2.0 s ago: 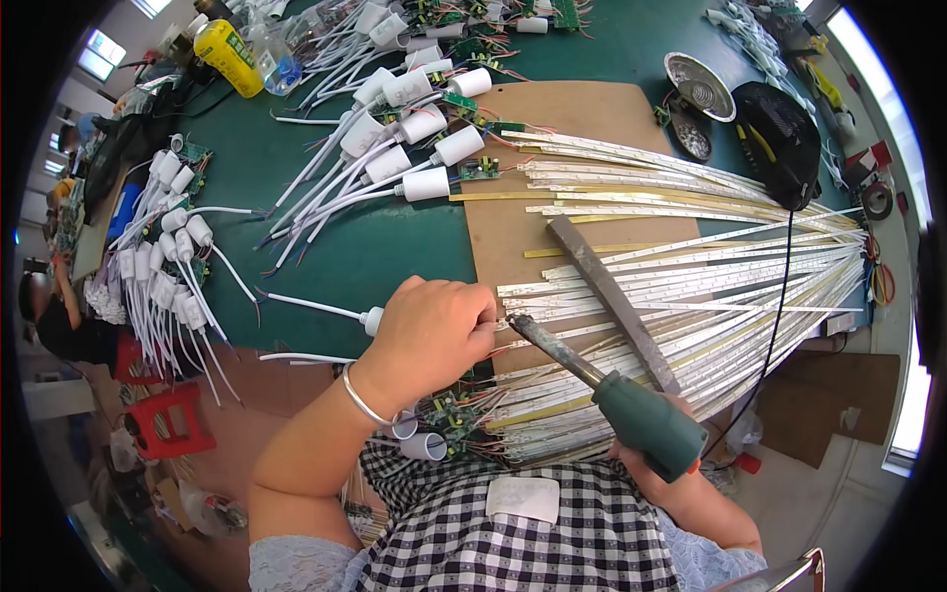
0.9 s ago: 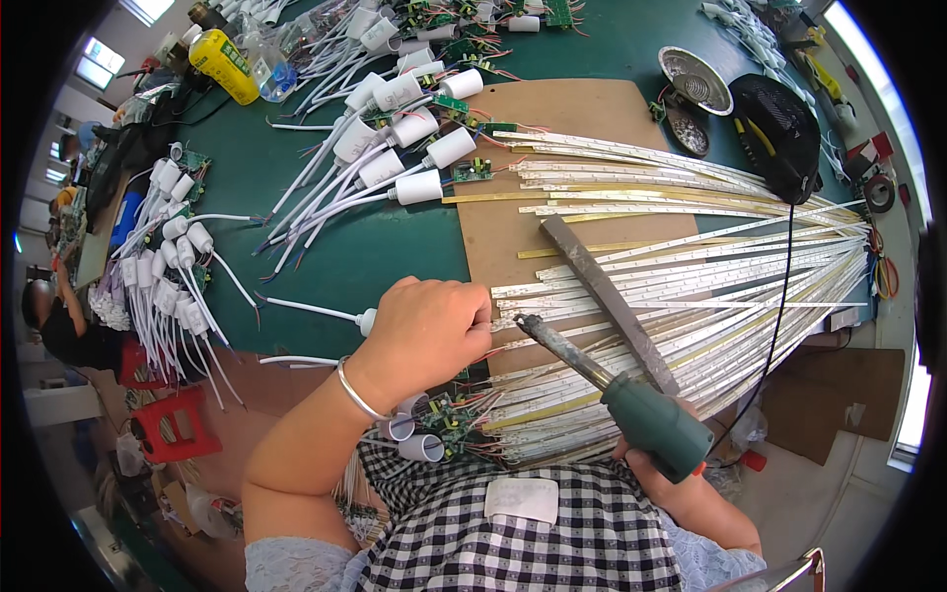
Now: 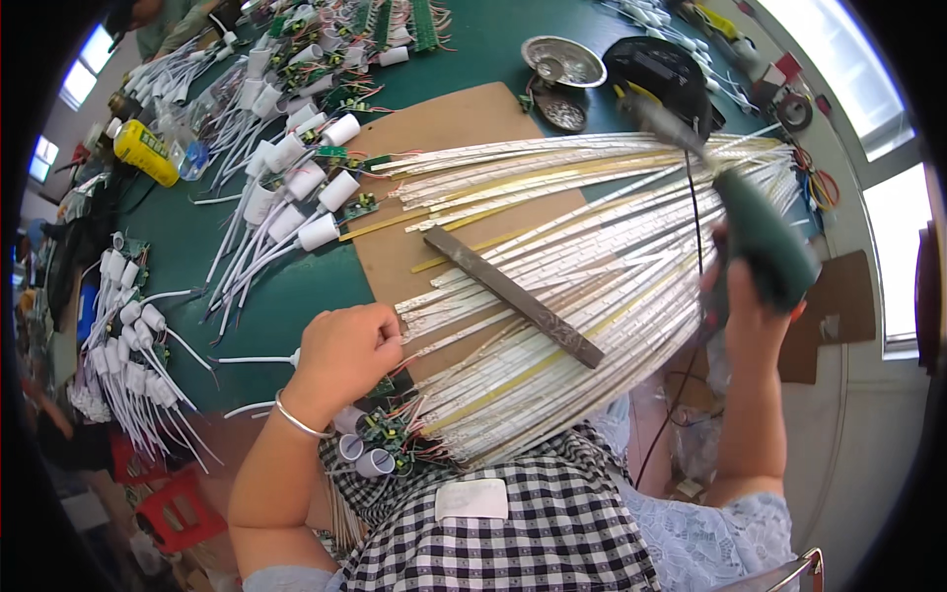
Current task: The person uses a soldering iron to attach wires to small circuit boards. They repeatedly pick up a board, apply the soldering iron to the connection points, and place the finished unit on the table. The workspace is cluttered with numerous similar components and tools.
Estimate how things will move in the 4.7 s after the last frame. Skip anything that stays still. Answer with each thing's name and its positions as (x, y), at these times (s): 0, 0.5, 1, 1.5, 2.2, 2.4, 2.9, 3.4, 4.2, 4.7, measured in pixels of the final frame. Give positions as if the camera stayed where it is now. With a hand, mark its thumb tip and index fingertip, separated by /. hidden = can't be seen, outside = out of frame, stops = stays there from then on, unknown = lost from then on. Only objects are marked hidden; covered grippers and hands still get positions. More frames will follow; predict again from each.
green soldering gun: (758, 229) (698, 122) (650, 336) (616, 365) (582, 384) (577, 386) (565, 393) (601, 383) (619, 361) (627, 346)
left hand: (393, 342)/(387, 339) (392, 338)/(385, 335) (399, 344)/(399, 330) (399, 340)/(394, 332) (398, 340)/(396, 336) (398, 340)/(397, 336) (398, 340)/(397, 336) (399, 339)/(396, 335) (401, 337)/(397, 333) (379, 374)/(371, 328)
right hand: (730, 256)/(725, 222) (685, 147)/(670, 145) (638, 382)/(623, 331) (601, 409)/(581, 366) (559, 433)/(551, 402) (558, 433)/(548, 402) (549, 432)/(544, 393) (574, 420)/(562, 404) (598, 403)/(587, 358) (608, 385)/(591, 344)

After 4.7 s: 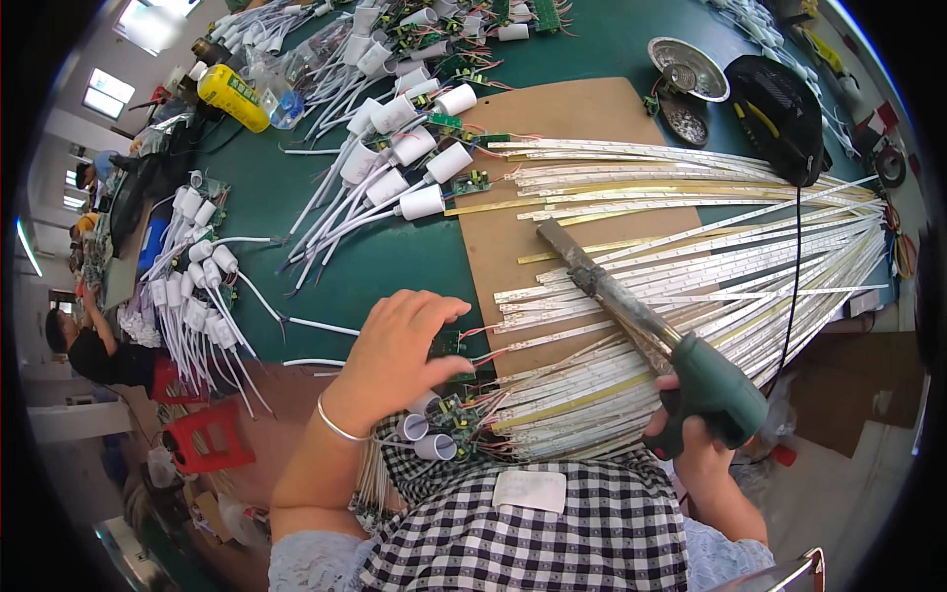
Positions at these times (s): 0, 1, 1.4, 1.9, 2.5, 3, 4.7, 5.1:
green soldering gun: (710, 382) (741, 375) (734, 372) (722, 372) (689, 397) (677, 398) (664, 415) (661, 414)
white cap with cable and circuit board: (422, 203) (414, 217) (410, 223) (390, 303) (402, 272) (408, 262) stops
left hand: (459, 360)/(461, 313) (480, 156)/(478, 153) (418, 134)/(427, 134) (455, 372)/(455, 365) (487, 341)/(481, 337) (487, 335)/(484, 331) (485, 336)/(478, 335) (483, 337)/(477, 337)
right hand: (684, 418)/(676, 372) (721, 405)/(710, 365) (717, 408)/(703, 366) (700, 410)/(691, 360) (664, 440)/(655, 386) (657, 440)/(645, 390) (620, 458)/(628, 429) (624, 453)/(624, 438)

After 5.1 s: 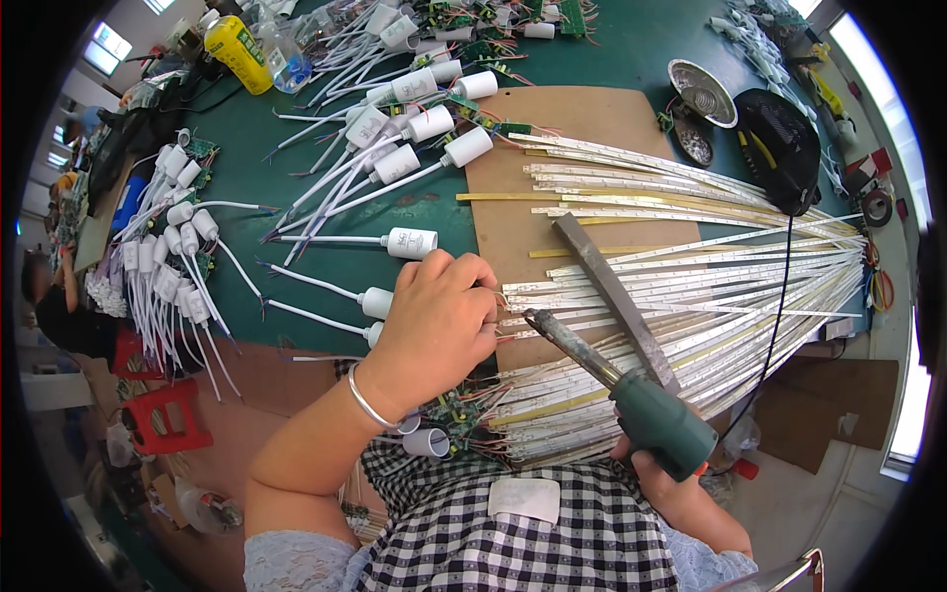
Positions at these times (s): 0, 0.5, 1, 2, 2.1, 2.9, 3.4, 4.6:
right hand: (618, 453)/(619, 439) (617, 456)/(616, 437) (606, 460)/(608, 427) (611, 457)/(614, 428) (620, 453)/(621, 428) (633, 449)/(623, 417) (638, 447)/(627, 415) (608, 466)/(616, 428)

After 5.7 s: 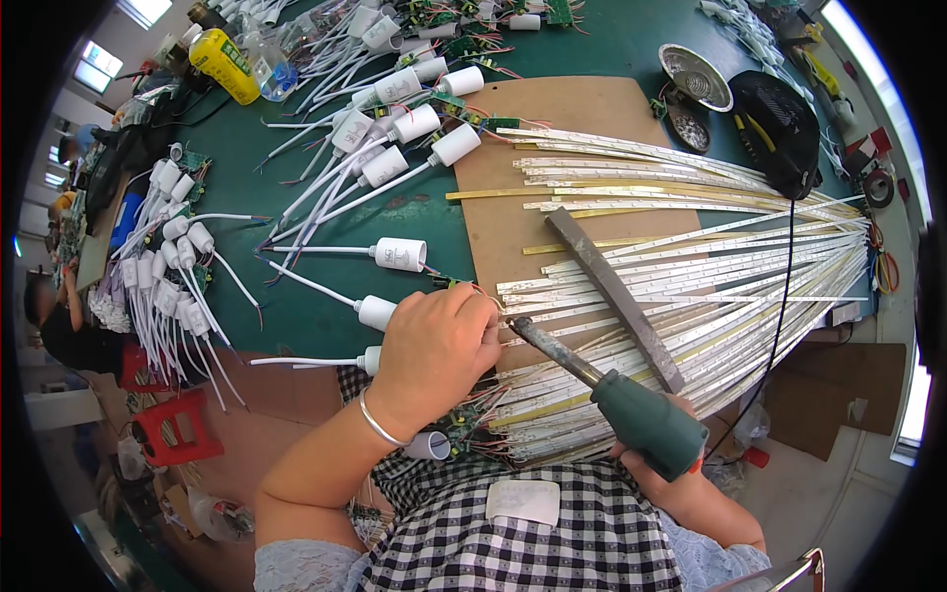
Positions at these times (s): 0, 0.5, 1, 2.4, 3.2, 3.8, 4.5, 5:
green soldering gun: (639, 414) (688, 394) (695, 393) (722, 377) (718, 376) (703, 376) (693, 377) (696, 384)
white cap with cable and circuit board: (400, 255) (401, 252) hidden (376, 325) stops
white cap with cable and circuit board: (456, 144) (456, 144) (456, 144) (421, 213) (402, 242) (386, 268) (389, 268) (388, 275)
left hand: (484, 330)/(483, 324) (483, 329)/(483, 328) (453, 316)/(448, 281) (418, 230)/(431, 194) (489, 231)/(489, 220) (486, 297)/(477, 292) (492, 305)/(488, 302) (488, 322)/(486, 322)
right hand: (606, 465)/(614, 423) (669, 441)/(647, 380) (677, 437)/(661, 381) (710, 421)/(684, 370) (706, 420)/(687, 367) (688, 419)/(668, 372) (679, 418)/(660, 370) (681, 424)/(661, 375)

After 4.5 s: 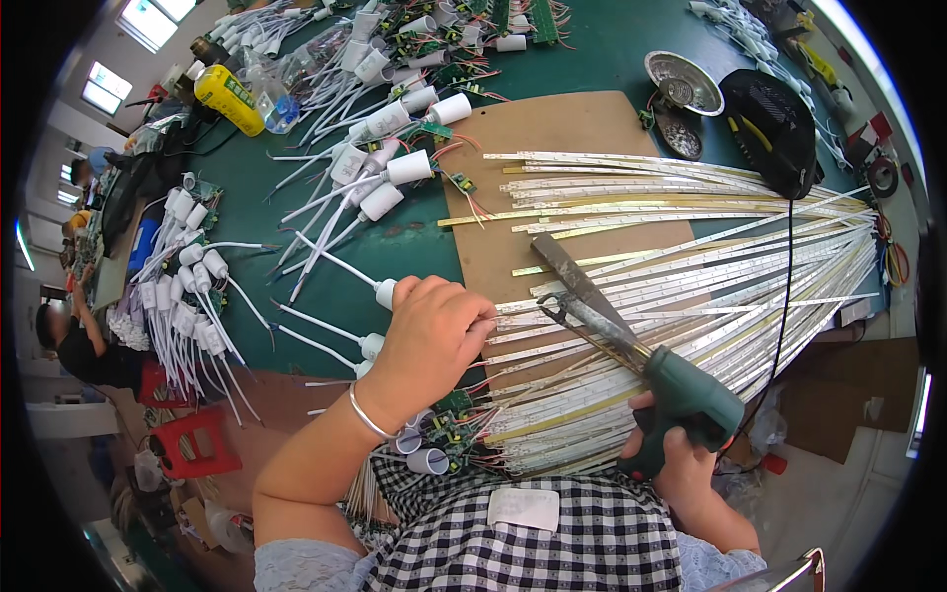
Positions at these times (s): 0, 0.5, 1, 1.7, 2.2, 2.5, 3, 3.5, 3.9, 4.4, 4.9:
green soldering gun: (687, 391) (689, 397) (689, 395) (644, 428) (633, 428) (631, 428) (624, 427) (627, 428) (627, 425) (663, 413) (655, 416)
left hand: (486, 325)/(482, 322) (484, 341)/(481, 341) (477, 346)/(475, 341) stops
right hand: (670, 432)/(654, 384) (672, 438)/(655, 389) (672, 438)/(659, 389) (608, 472)/(615, 437) (610, 464)/(609, 428) (597, 476)/(607, 432) (594, 475)/(605, 430) (595, 475)/(608, 428) (599, 470)/(612, 426) (634, 452)/(628, 415) (625, 462)/(625, 431)

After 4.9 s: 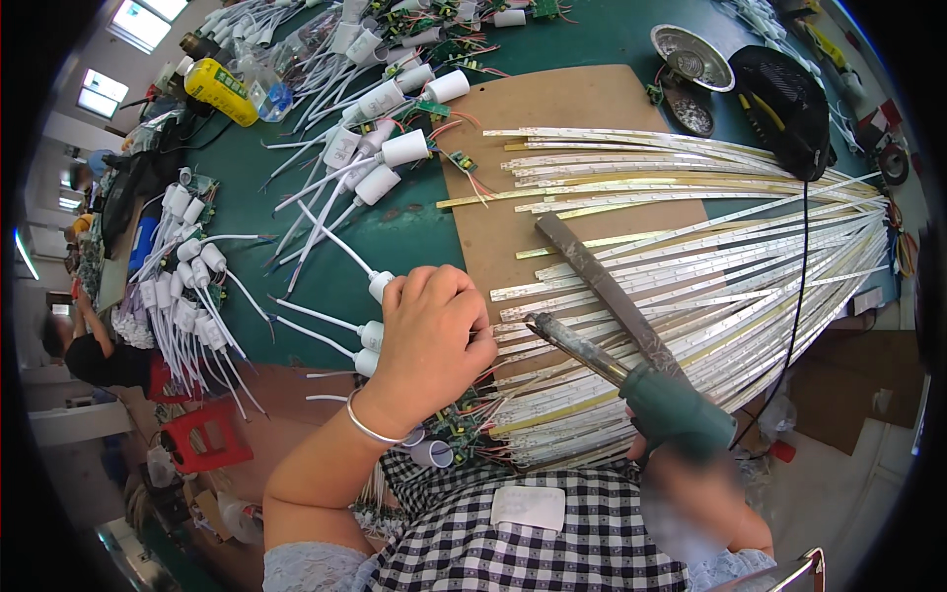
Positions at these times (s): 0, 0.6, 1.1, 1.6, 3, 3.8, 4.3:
green soldering gun: (667, 407) (658, 410) (644, 417) (635, 419) (728, 402) (741, 385) (733, 383)
white cap with cable and circuit board: (380, 286) (381, 284) (383, 284) (385, 283) (393, 314) hidden hidden
white cap with cable and circuit board: (404, 148) (404, 148) (404, 148) (404, 148) (404, 148) (404, 148) (373, 182)
left hand: (478, 335)/(472, 330) (481, 336)/(476, 332) (481, 334)/(478, 330) (482, 333)/(479, 329) (431, 329)/(410, 306) (455, 223)/(466, 202) (476, 190)/(482, 180)
right hand: (635, 455)/(635, 422) (625, 461)/(629, 429) (609, 467)/(623, 418) (606, 464)/(617, 425) (702, 451)/(692, 389) (721, 433)/(710, 366) (711, 428)/(701, 368)

